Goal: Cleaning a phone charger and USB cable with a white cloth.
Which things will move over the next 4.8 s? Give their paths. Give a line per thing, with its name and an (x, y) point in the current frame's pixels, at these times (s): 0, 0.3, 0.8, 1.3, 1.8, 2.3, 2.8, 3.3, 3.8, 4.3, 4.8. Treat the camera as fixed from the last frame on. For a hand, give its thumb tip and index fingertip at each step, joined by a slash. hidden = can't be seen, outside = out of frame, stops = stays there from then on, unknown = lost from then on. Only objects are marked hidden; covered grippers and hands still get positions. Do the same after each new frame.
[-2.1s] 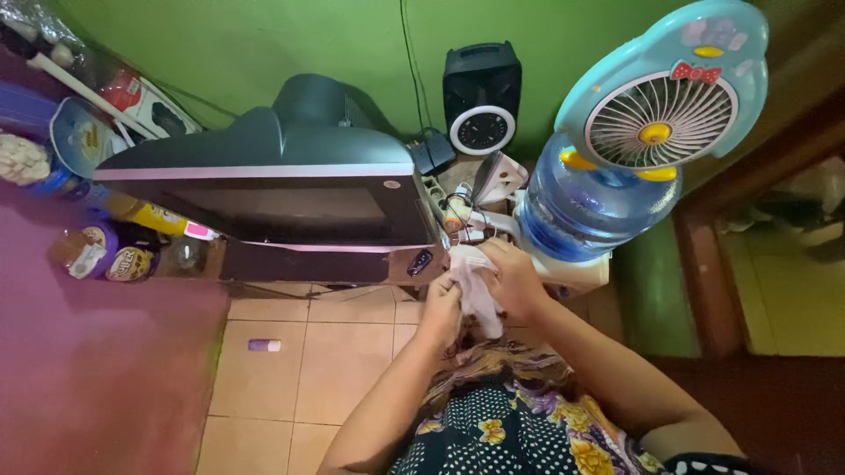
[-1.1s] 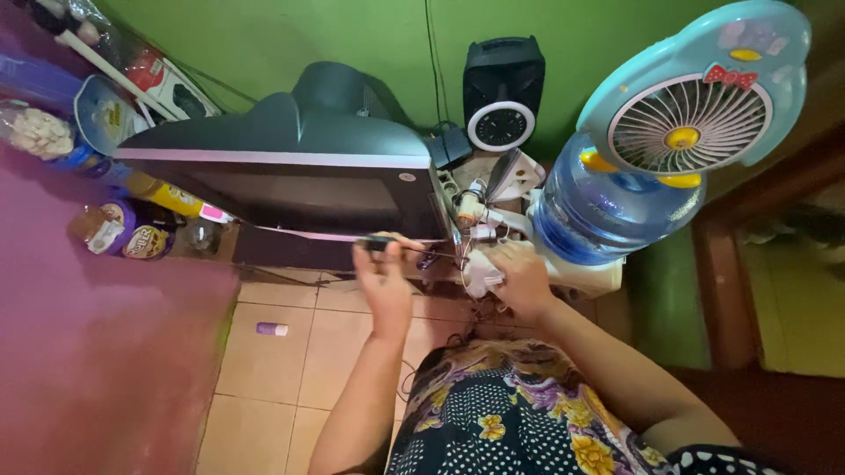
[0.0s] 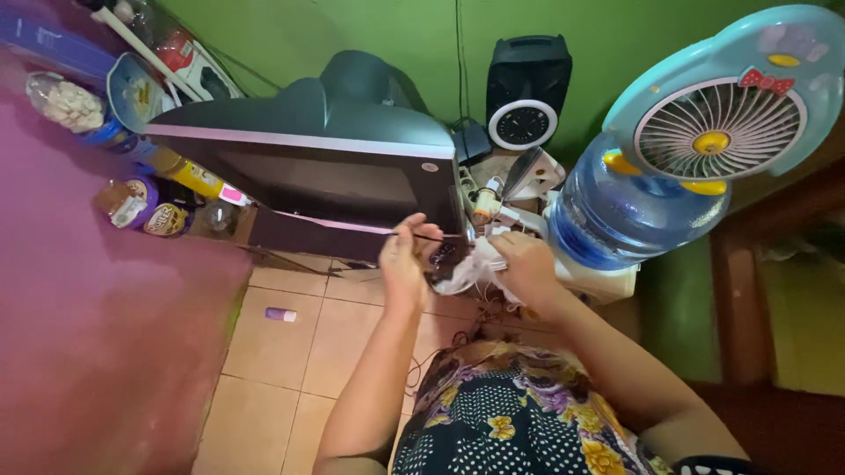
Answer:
white cloth: (473, 268) (478, 263) (480, 263) (479, 265) (476, 267) (482, 275) (498, 281) (466, 251) (534, 204) (445, 156) (441, 177)
black USB cable: (425, 237) (429, 241) (427, 243) (429, 242) (427, 239) (423, 237) (385, 229) (361, 176) (249, 193) (295, 159) (342, 141)
left hand: (402, 227)/(420, 217) (450, 235)/(469, 235) (449, 240)/(460, 236) (441, 238)/(452, 233) (424, 231)/(439, 228) (414, 227)/(431, 228) (360, 200)/(378, 207) (355, 181)/(377, 200) (219, 200)/(253, 217) (253, 248)/(274, 251) (337, 263)/(342, 259)
right hand: (488, 265)/(490, 242) (468, 263)/(481, 246) (474, 266)/(480, 244) (478, 260)/(476, 242) (477, 264)/(475, 246) (480, 273)/(474, 252) (501, 270)/(482, 248) (455, 235)/(419, 177) (504, 185)/(490, 163) (401, 117)/(395, 92) (423, 145)/(408, 119)

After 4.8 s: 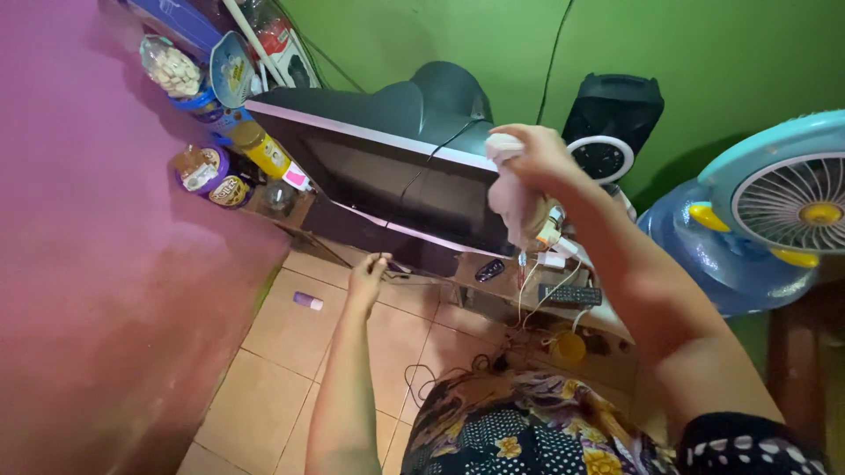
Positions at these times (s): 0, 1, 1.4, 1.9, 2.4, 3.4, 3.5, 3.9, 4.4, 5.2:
white cloth: (514, 195) (577, 303) (594, 292) (568, 299) (603, 281) (571, 259) (600, 266) (582, 269) (582, 271) (621, 279)
left hand: (384, 259)/(388, 256) (462, 283)/(458, 273) (534, 275)/(528, 270) (528, 268)/(526, 254) (529, 277)/(522, 262) (535, 274)/(525, 261) (528, 278)/(526, 261) (527, 280)/(525, 261) (536, 283)/(534, 266) (542, 281)/(533, 257)
right hand: (504, 161)/(493, 134) (574, 272)/(579, 269) (571, 269)/(577, 256) (568, 279)/(568, 271) (549, 272)/(562, 259) (563, 259)/(565, 245) (553, 252)/(556, 242) (539, 228)/(546, 235) (546, 222)/(544, 227) (606, 235)/(605, 234)

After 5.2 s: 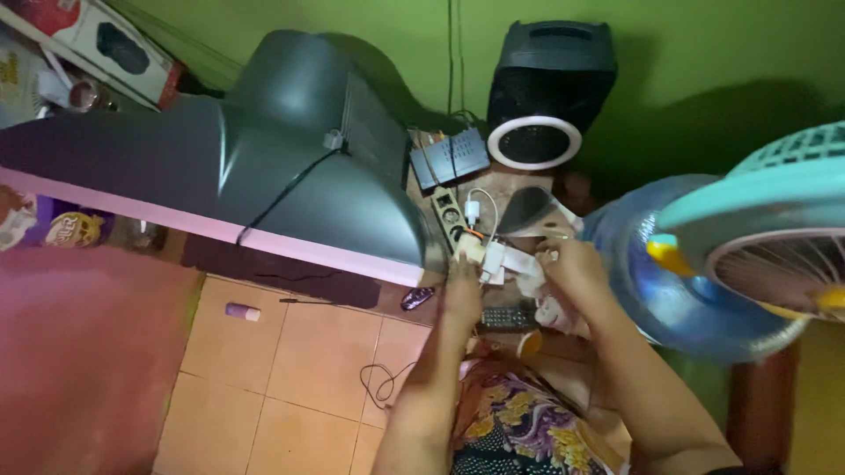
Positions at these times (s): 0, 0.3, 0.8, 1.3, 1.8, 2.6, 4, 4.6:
white cloth: (557, 306) (543, 308) (517, 300) (512, 304) (529, 343) (504, 375) (559, 465) outside
white phone charger with cable: (494, 257) (494, 257) (492, 252) (491, 261) (489, 307) (357, 363) outside outside
left hand: (482, 286)/(470, 260) (473, 305)/(472, 274) (461, 332)/(465, 303) (462, 329)/(456, 304) (495, 311)/(488, 287) (381, 356)/(365, 337) (378, 448)/(358, 421) outside
right hand: (539, 251)/(540, 246) (528, 266)/(530, 257) (478, 265)/(502, 254) (491, 278)/(506, 260) (496, 316)/(501, 286) (484, 341)/(493, 323) (545, 431)/(558, 415) (530, 462)/(535, 439)

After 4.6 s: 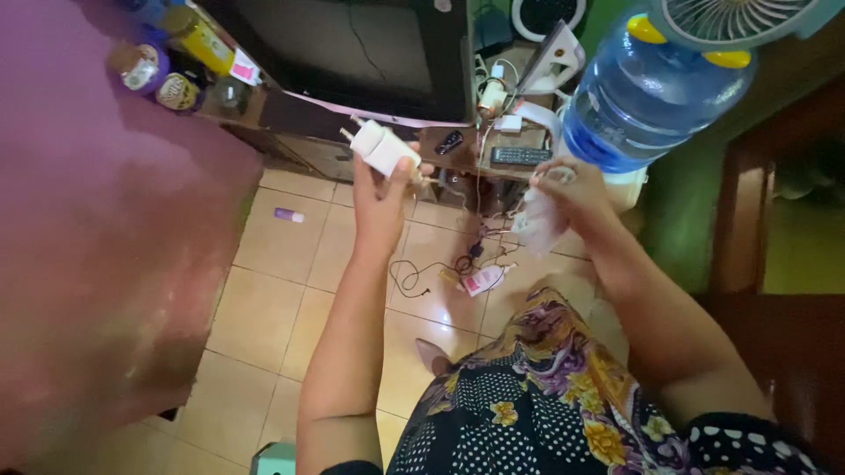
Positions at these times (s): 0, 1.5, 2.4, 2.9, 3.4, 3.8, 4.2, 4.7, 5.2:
white cloth: (541, 218) (468, 212) (474, 235) (482, 228) (494, 226) (481, 210) (504, 221) (499, 209) (478, 167)
white phone charger with cable: (383, 148) (449, 197) (464, 202) (447, 213) (462, 219) (455, 199) (471, 202) (476, 186) (445, 144)
left hand: (406, 161)/(385, 134) (451, 214)/(453, 179) (456, 206)/(456, 189) (421, 209)/(475, 198) (441, 203)/(483, 206) (448, 196)/(468, 196) (444, 186)/(481, 189) (457, 173)/(484, 181) (452, 152)/(439, 133)
right hand: (534, 184)/(539, 175) (449, 210)/(457, 177) (459, 222)/(458, 160) (477, 200)/(478, 184) (475, 210)/(488, 191) (461, 199)/(474, 176) (513, 177)/(497, 155) (494, 194)/(496, 166) (452, 168)/(461, 127)

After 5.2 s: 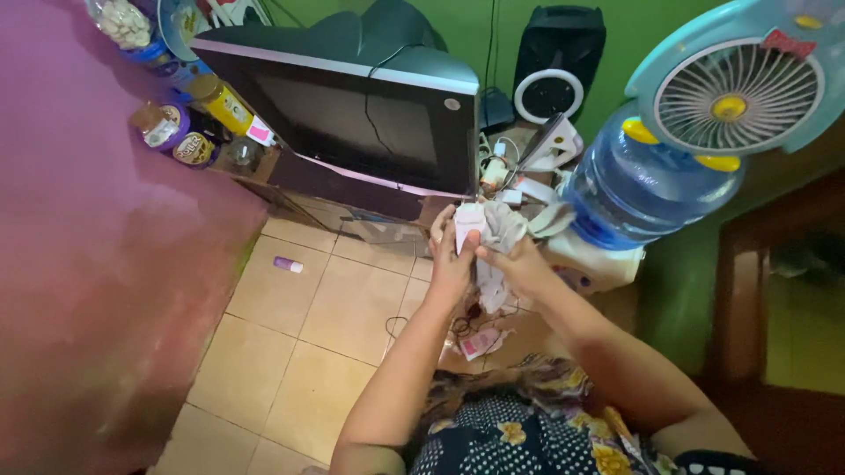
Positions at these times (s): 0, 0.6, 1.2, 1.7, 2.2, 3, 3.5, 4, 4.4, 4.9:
white cloth: (502, 251) (448, 225) (458, 249) (446, 230) (475, 236) (486, 186) (503, 246) (534, 165) (507, 223) (503, 199)
white phone charger with cable: (469, 226) (418, 176) (360, 151) (406, 134) (355, 120) (448, 179) (401, 153) (482, 190) (460, 167) (437, 169)
left hand: (476, 234)/(463, 214) (430, 195)/(424, 175) (362, 159)/(367, 144) (411, 147)/(415, 139) (367, 132)/(371, 109) (467, 209)/(469, 192) (421, 181)/(417, 170) (499, 221)/(495, 194) (489, 194)/(477, 180) (449, 201)/(447, 180)
right hand: (477, 252)/(486, 211) (426, 223)/(421, 199) (450, 234)/(445, 218) (433, 225)/(433, 206) (458, 227)/(464, 221) (470, 210)/(472, 195) (513, 235)/(522, 226) (524, 166)/(521, 146) (536, 213)/(550, 181) (510, 175)/(504, 145)

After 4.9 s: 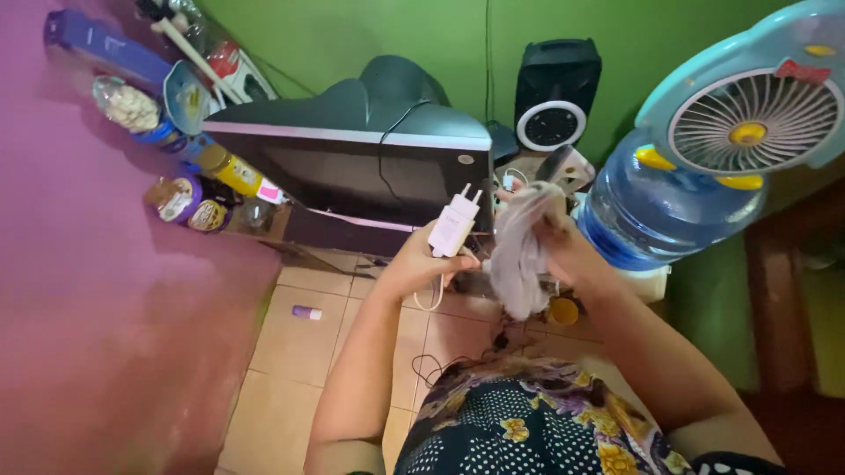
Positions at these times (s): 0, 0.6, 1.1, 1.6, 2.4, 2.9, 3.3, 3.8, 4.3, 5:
white cloth: (523, 248) (503, 285) (520, 263) (469, 285) (511, 257) (527, 251) (514, 233) (486, 263) (505, 265) (525, 265)
white phone charger with cable: (453, 226) (398, 214) (379, 224) (411, 224) (250, 219) (210, 231) (343, 244) (447, 231) (371, 205) (280, 219)
left hand: (469, 258)/(463, 235) (425, 242)/(410, 220) (401, 246)/(387, 220) (437, 255)/(425, 230) (295, 239)/(281, 226) (252, 248)/(249, 248) (367, 264)/(344, 252) (462, 254)/(454, 240) (403, 229)/(392, 224) (320, 229)/(307, 225)
right hand: (529, 225)/(519, 191) (474, 268)/(457, 251) (516, 264)/(508, 247) (461, 280)/(450, 258) (496, 257)/(496, 239) (517, 251)/(517, 230) (505, 234)/(505, 212) (479, 259)/(469, 237) (495, 268)/(493, 244) (520, 265)/(517, 247)

